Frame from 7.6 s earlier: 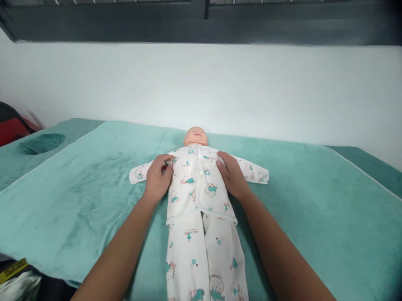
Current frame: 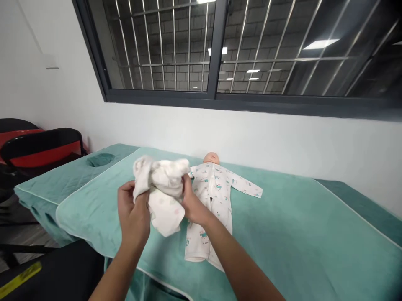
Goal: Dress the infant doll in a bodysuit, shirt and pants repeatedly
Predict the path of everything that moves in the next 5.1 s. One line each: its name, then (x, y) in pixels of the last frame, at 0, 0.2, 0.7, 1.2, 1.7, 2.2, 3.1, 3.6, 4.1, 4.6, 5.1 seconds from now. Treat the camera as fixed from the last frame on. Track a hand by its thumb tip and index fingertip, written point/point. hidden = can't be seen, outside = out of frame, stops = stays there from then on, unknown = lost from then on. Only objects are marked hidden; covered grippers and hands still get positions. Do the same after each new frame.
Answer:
white baby shirt with teal print: (212, 183) (212, 183) (212, 183) (212, 183) (215, 179) (211, 176) (211, 175) (211, 175) stops
bundle of cream baby clothes: (161, 191) (182, 195) (235, 192) (285, 223) (293, 226) stops
left hand: (143, 188)/(138, 183) (174, 188)/(172, 181) (188, 208)/(189, 199) (189, 210)/(192, 206) (208, 180)/(211, 174) unknown
right hand: (166, 213)/(180, 169) (174, 199)/(179, 174) (243, 186)/(245, 170) (280, 217)/(282, 206) (245, 200)/(242, 192) (214, 166)/(213, 167) (214, 165)/(214, 169) (220, 165)/(220, 169) (214, 169)/(219, 171) (212, 175)/(220, 175) (217, 173)/(219, 177)

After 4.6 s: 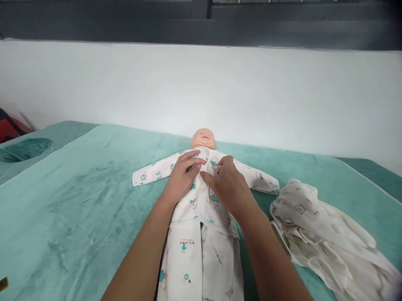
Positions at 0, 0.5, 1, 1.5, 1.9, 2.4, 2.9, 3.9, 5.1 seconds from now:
white baby shirt with teal print: (203, 190) (206, 189) (206, 189) (206, 189) (206, 189) (200, 190) (201, 190) (241, 197) (160, 196)
left hand: (199, 165)/(207, 164) (199, 165)/(208, 164) (200, 165)/(211, 166) (200, 166)/(206, 167) (206, 180)/(212, 178) (205, 175)/(205, 180) (204, 173)/(207, 179) (166, 158)/(166, 157) (179, 159)/(180, 156)
right hand: (204, 172)/(218, 171) (214, 169)/(217, 175) (212, 168)/(209, 172) (212, 165)/(213, 171) (228, 171)/(236, 180) (208, 188)/(217, 194) (212, 185)/(225, 191) (261, 185)/(256, 185) (180, 157)/(183, 154)

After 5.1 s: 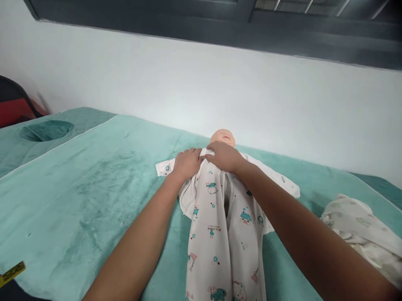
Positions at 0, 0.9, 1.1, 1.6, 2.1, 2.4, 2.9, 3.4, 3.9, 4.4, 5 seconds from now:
infant doll: (219, 171) (218, 169) (218, 169) (236, 175) (239, 176) (232, 177) (225, 172) (230, 175) (245, 183) (233, 173) (219, 172)
white baby shirt with teal print: (188, 191) (189, 186) (189, 186) (199, 193) (199, 192) (198, 193) (193, 191) (197, 195) (297, 210) (285, 207) (273, 202)
left hand: (203, 156)/(202, 154) (187, 154)/(190, 157) (187, 154)/(190, 156) (181, 157)/(186, 153) (183, 166)/(188, 159) (186, 165)/(184, 158) (179, 167)/(184, 166) (180, 170)/(185, 159) (247, 174)/(245, 164) (259, 179)/(254, 165) (246, 178)/(246, 173)
right hand: (206, 155)/(207, 152) (196, 165)/(193, 162) (194, 164)/(192, 162) (209, 155)/(206, 153) (212, 154)/(207, 151) (203, 160)/(198, 155) (188, 167)/(191, 166) (201, 158)/(198, 155) (261, 185)/(258, 171) (270, 179)/(266, 168) (272, 178)/(265, 171)

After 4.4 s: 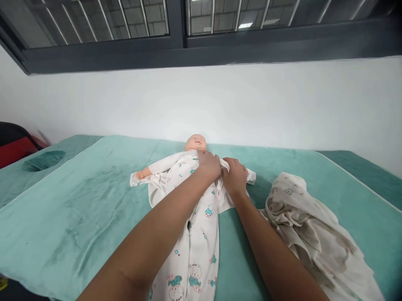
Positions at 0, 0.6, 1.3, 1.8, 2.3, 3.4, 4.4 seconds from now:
infant doll: (193, 169) (182, 170) (174, 166) (181, 167) (183, 169) (184, 175) (184, 175)
white baby shirt with teal print: (225, 188) (219, 186) (218, 185) (221, 185) (214, 184) (210, 197) (210, 197)
white baby pants with teal print: (195, 234) (195, 234) (195, 234) (195, 234) (195, 234) (172, 243) (171, 259)
left hand: (215, 170)/(214, 159) (206, 171)/(209, 167) (192, 157)/(197, 153) (208, 164)/(209, 160) (180, 162)/(183, 158) (167, 175)/(155, 186) (155, 213)/(155, 205)
right hand: (225, 168)/(222, 160) (227, 167)/(224, 162) (237, 166)/(232, 162) (239, 160)/(239, 158) (229, 163)/(228, 159) (197, 177)/(206, 186) (191, 209)/(198, 206)

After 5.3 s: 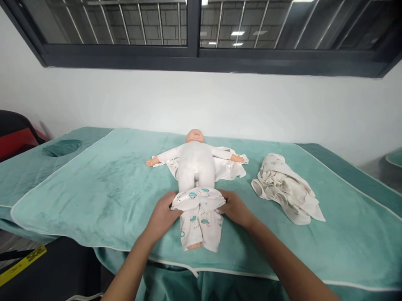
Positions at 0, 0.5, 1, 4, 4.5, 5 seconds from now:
infant doll: (196, 161) (196, 161) (196, 161) (138, 143) stops
white baby shirt with teal print: (226, 168) (226, 168) (226, 168) (226, 168) (199, 164) (218, 164)
white baby pants with teal print: (200, 216) (202, 222) (207, 228) (168, 183) (169, 209) (186, 209)
left hand: (184, 206)/(180, 207) (194, 251)/(184, 207) unknown
right hand: (213, 205)/(212, 203) (213, 252)/(215, 211) (241, 219)/(224, 213) (157, 131)/(162, 132) (200, 154)/(202, 154) (208, 161)/(206, 160)

